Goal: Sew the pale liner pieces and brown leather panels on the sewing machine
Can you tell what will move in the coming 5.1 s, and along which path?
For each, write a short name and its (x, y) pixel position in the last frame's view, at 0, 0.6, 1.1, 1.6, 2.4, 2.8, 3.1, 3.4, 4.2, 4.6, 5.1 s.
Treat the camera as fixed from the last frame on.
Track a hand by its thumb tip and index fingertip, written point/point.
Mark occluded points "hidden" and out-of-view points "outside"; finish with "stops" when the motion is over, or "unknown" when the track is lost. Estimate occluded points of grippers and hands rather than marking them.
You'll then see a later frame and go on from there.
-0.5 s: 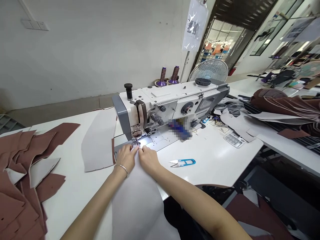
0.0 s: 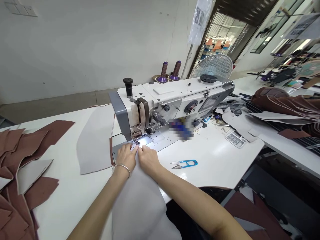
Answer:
pale-backed brown leather panel: (139, 203) (141, 202) (139, 198) (138, 193) (136, 187) (135, 184) (135, 178) (134, 172) (126, 155) (124, 150) (121, 149)

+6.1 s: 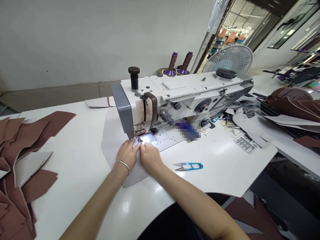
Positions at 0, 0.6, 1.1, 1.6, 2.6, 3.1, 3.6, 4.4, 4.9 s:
pale-backed brown leather panel: (119, 141) (116, 135) (115, 132) (114, 130) (113, 124) (113, 121) (114, 122) (113, 122) (114, 117)
left hand: (134, 148)/(140, 143) (134, 149)/(140, 143) (135, 149)/(140, 144) (137, 150)/(139, 152) (129, 147)/(135, 140) (129, 147)/(135, 140) (129, 147)/(135, 140) (124, 144)/(123, 138) unknown

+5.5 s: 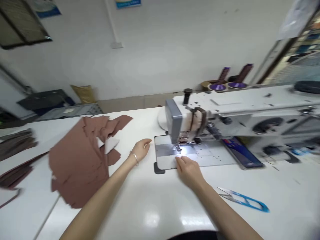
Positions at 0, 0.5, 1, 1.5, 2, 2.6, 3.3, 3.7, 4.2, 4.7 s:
pale-backed brown leather panel: (73, 155) (62, 162) (49, 144) (111, 162) (117, 202) (130, 159) (131, 156) stops
left hand: (148, 142)/(149, 141) (93, 166)/(92, 159) (48, 139)/(57, 135) (139, 167)/(139, 166) outside (170, 159)/(176, 154) (173, 155)/(180, 152) (174, 156)/(178, 152) stops
right hand: (177, 161)/(176, 162) (173, 165)/(171, 164) (173, 165)/(170, 165) (154, 158)/(147, 161) (177, 190)/(172, 185) (185, 165)/(182, 164) (180, 156)/(181, 159) (181, 159)/(180, 160) (180, 158)/(179, 158) (180, 158)/(178, 157)

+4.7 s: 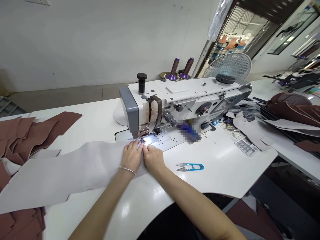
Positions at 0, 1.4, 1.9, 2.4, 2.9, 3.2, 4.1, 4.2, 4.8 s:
pale-backed brown leather panel: (76, 171) (74, 167) (91, 140) (100, 126) (101, 124) (100, 123) (98, 121) stops
left hand: (140, 149)/(143, 144) (139, 153)/(141, 145) (132, 149)/(138, 144) (139, 150)/(140, 146) (138, 151)/(141, 147) (138, 152)/(141, 146) (137, 150)/(141, 144) (137, 150)/(140, 144) (135, 146)/(137, 142)

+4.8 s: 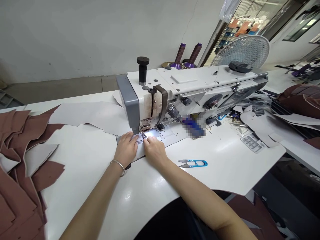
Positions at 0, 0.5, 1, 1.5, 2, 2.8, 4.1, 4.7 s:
pale-backed brown leather panel: (95, 115) (95, 145) (95, 144) (95, 144) (94, 144) (94, 144) (142, 189) (142, 202)
left hand: (136, 141)/(138, 137) (135, 146)/(138, 147) (139, 142)/(139, 143) (139, 142)/(143, 141) (134, 145)/(142, 140) (134, 143)/(142, 138) (159, 225)/(160, 228) (137, 148)/(146, 143)

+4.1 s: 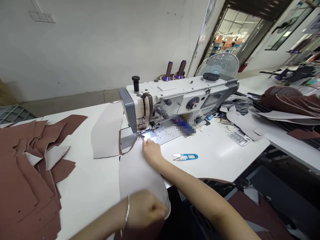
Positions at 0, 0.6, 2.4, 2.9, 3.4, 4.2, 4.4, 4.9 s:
pale-backed brown leather panel: (142, 179) (142, 192) (143, 184) (139, 172) (136, 163) (144, 177) (143, 177) (142, 176)
left hand: (156, 203)/(157, 208) (137, 147)/(145, 142) (139, 143)/(144, 139) unknown

